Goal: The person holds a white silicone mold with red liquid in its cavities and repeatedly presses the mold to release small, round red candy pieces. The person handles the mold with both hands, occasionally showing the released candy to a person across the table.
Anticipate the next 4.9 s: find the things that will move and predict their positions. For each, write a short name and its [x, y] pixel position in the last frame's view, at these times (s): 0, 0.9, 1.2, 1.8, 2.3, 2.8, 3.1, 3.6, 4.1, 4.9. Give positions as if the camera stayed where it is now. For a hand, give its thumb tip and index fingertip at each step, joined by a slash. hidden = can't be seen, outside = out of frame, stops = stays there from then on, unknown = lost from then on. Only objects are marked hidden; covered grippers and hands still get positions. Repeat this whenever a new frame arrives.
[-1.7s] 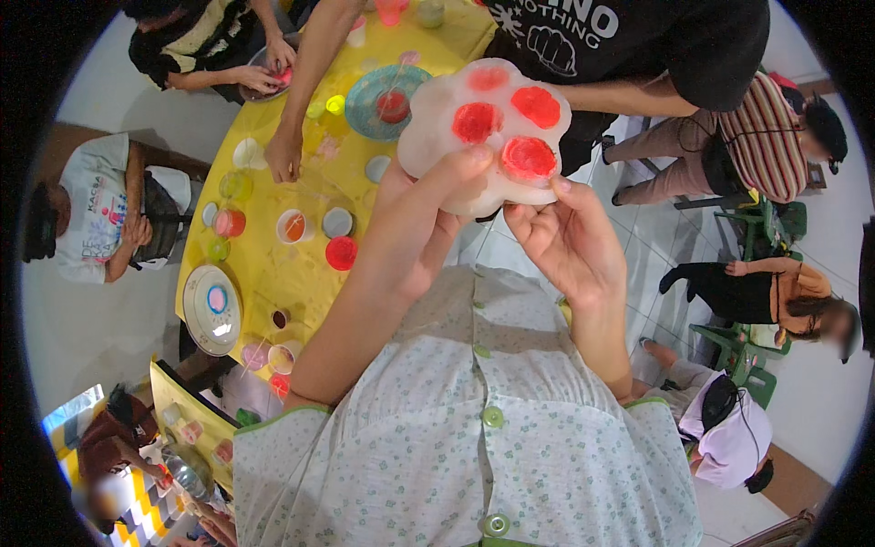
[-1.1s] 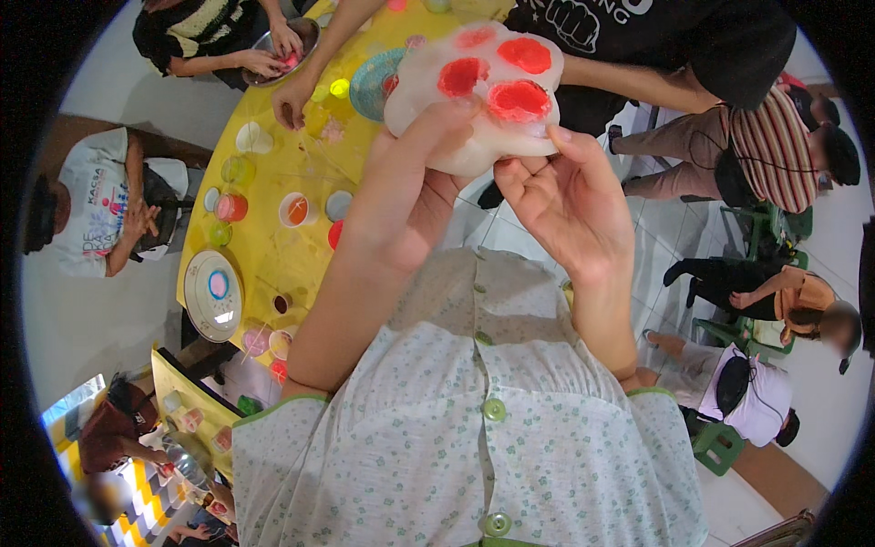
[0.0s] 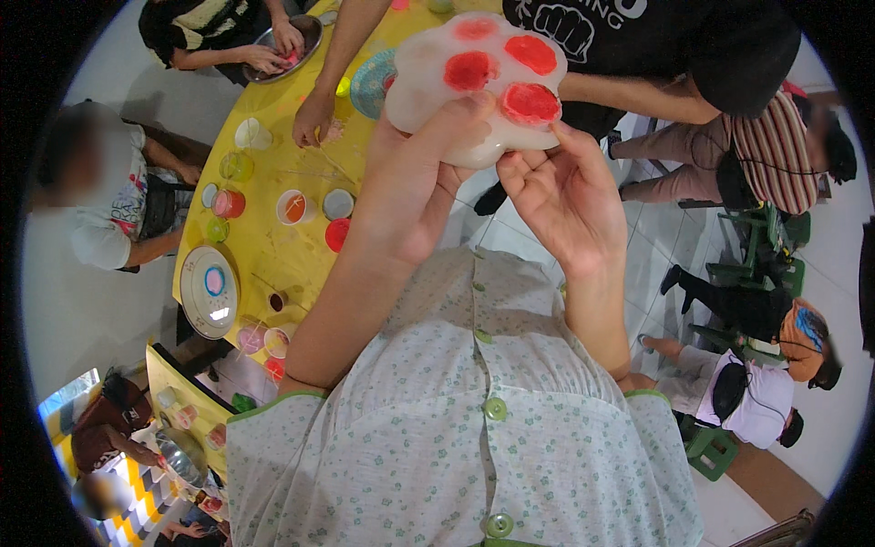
white flower-shaped silicone mold: [474, 85] [462, 78] [466, 81] [458, 80] [452, 77] [452, 75] [450, 75] [448, 74] [444, 72] [437, 71]
red rose-shaped molded piece: [529, 103] [518, 103] [523, 105] [517, 102] [513, 98] [511, 95] [509, 92] [507, 91] [506, 92] [499, 91]
left hand: [471, 97]/[467, 71] [479, 100]/[440, 65] [486, 102]/[444, 65] [478, 101]/[429, 59] [468, 94]/[414, 60] [471, 94]/[415, 62] [474, 95]/[412, 63] [473, 95]/[411, 60] [472, 92]/[405, 57] [461, 86]/[395, 62]
right hand: [567, 126]/[534, 107] [551, 123]/[571, 111] [554, 126]/[568, 115] [547, 120]/[568, 104] [542, 115]/[559, 93] [534, 111]/[540, 88] [519, 112]/[532, 88] [516, 111]/[534, 87] [497, 114]/[534, 81] [489, 114]/[523, 80]

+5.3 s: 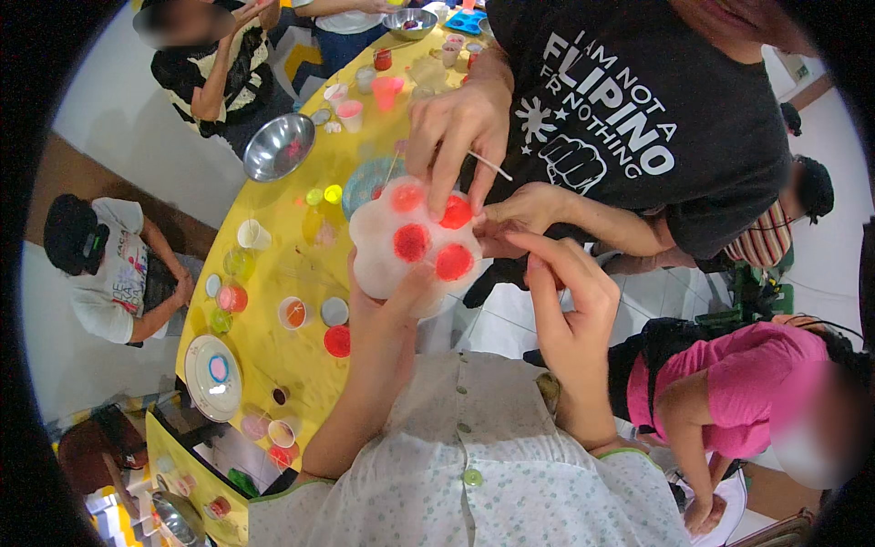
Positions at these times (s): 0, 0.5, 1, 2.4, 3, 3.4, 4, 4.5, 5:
white flower-shaped silicone mold: [412, 243] [391, 237] [389, 233] [396, 247] [402, 245] [394, 251] [390, 262] [398, 260] [389, 260]
red rose-shaped molded piece: [454, 261] [391, 235] [395, 235] [422, 256] [439, 264] [457, 271] [472, 274] [487, 269] [510, 263]
left hand: [423, 261]/[387, 226] [366, 245]/[381, 224] [371, 244]/[380, 222] [389, 259]/[385, 233] [402, 268]/[385, 231] [413, 273]/[361, 237] [411, 289]/[356, 248] [421, 291]/[357, 247] [425, 285]/[358, 240]
right hand: [527, 269]/[515, 240] [510, 278]/[476, 239] [517, 285]/[494, 243] [497, 257]/[463, 218] [498, 278]/[488, 245] [471, 301]/[480, 257] [447, 306]/[467, 250] [464, 302]/[482, 249] [484, 300]/[504, 240]

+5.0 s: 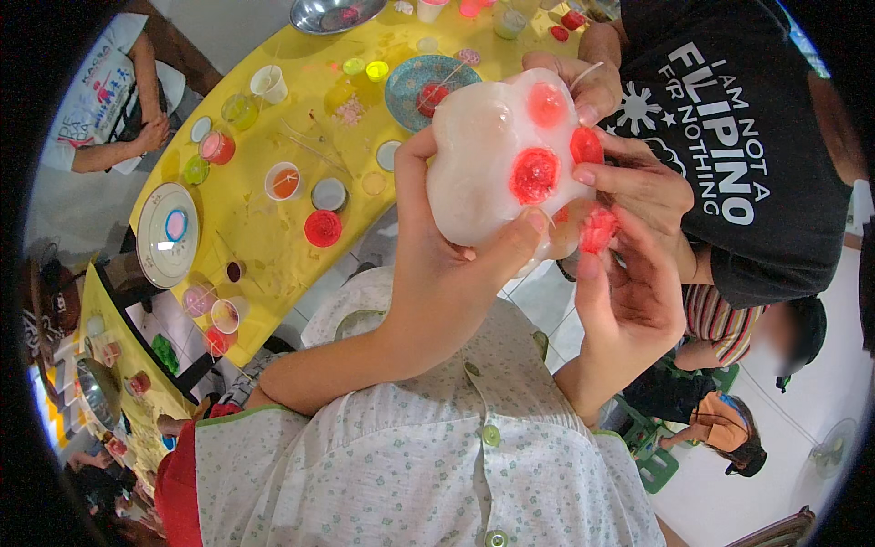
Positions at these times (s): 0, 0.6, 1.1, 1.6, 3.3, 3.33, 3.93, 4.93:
white flower-shaped silicone mold: [510, 165] [516, 157] [512, 159] [492, 173] [425, 140] [421, 141] [485, 213] [503, 211]
red rose-shaped molded piece: [597, 230] [599, 222] [605, 164] [596, 128] [513, 75] stops
left hand: [552, 217]/[468, 123] [534, 197]/[457, 117] [525, 202]/[465, 125] [503, 210]/[449, 141] [436, 173]/[392, 120] [437, 175]/[390, 122] [510, 271]/[437, 169] [459, 229]/[435, 166]
right hand: [575, 258]/[622, 209] [692, 256]/[660, 196] [763, 233]/[718, 178] [755, 190]/[692, 129] [567, 230]/[550, 189] [550, 233]/[538, 204] [533, 310]/[567, 289] [523, 284]/[543, 277]

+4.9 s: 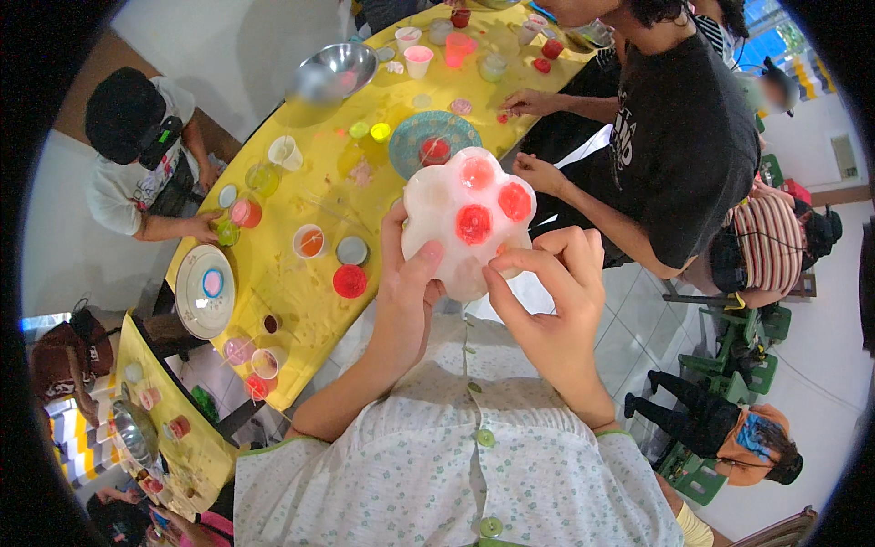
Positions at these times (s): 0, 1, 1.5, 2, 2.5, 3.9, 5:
white flower-shaped silicone mold: [468, 222] [229, 311] [212, 348] [225, 343] [237, 328] [275, 315] [285, 339]
left hand: [431, 238]/[417, 199] [206, 343]/[204, 319] [197, 377]/[200, 352] [209, 370]/[211, 347] [228, 351]/[215, 326] [274, 357]/[251, 298] [280, 368]/[266, 303]
right hand: [497, 279]/[507, 266] [407, 261]/[406, 258] [384, 225]/[389, 223] [385, 205]/[391, 206] [377, 226]/[379, 214] [369, 276]/[374, 276] [307, 294]/[310, 284]

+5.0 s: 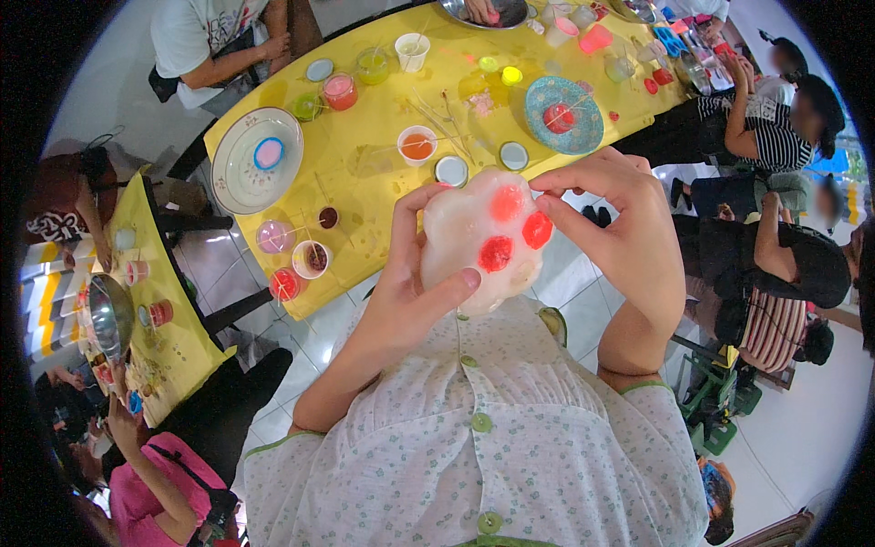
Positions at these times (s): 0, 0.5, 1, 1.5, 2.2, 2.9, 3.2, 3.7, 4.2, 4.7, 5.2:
white flower-shaped silicone mold: [485, 242] [482, 239] [486, 255] [482, 256] [483, 259] [484, 261] [487, 261] [478, 258] [462, 245] [422, 243] [429, 241]
left hand: [484, 277]/[451, 189] [470, 262]/[461, 197] [450, 238]/[467, 210] [444, 240]/[459, 209] unknown
right hand: [550, 204]/[552, 194] [534, 190]/[542, 184] [532, 198]/[537, 189] [543, 217]/[535, 188] [545, 227]/[535, 201] [532, 222]/[537, 208] [539, 221]/[539, 205] [521, 216]/[529, 212] [510, 207]/[520, 199] [502, 129]/[509, 130] [496, 136]/[490, 123]

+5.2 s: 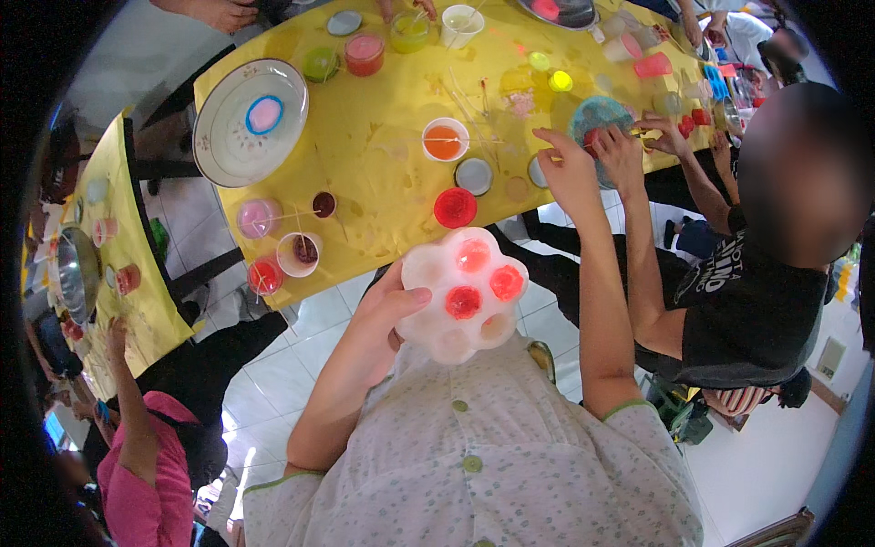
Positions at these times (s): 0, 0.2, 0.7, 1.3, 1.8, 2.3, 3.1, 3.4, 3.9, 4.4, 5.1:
white flower-shaped silicone mold: [459, 295] [477, 298] [517, 323] [472, 333] [433, 317] [409, 367] [424, 413] [440, 414] [467, 364] [487, 362] [535, 379]
left hand: [427, 288]/[439, 252] [446, 288]/[457, 250] [491, 295]/[492, 253] [443, 318]/[453, 250] [418, 319]/[403, 254] [379, 385]/[355, 327] [399, 425]/[364, 377] [403, 446]/[387, 379] [421, 389]/[419, 323] [443, 377]/[443, 309] [518, 383]/[523, 311]
right hand: [539, 155]/[536, 137] [541, 221]/[531, 198] [585, 274]/[575, 256] [517, 282]/[515, 258] [436, 285]/[438, 261] [382, 343]/[374, 334] [398, 415]/[390, 406] [485, 421]/[490, 419] [558, 165]/[564, 163] [575, 182]/[577, 158] [557, 353]/[569, 348]

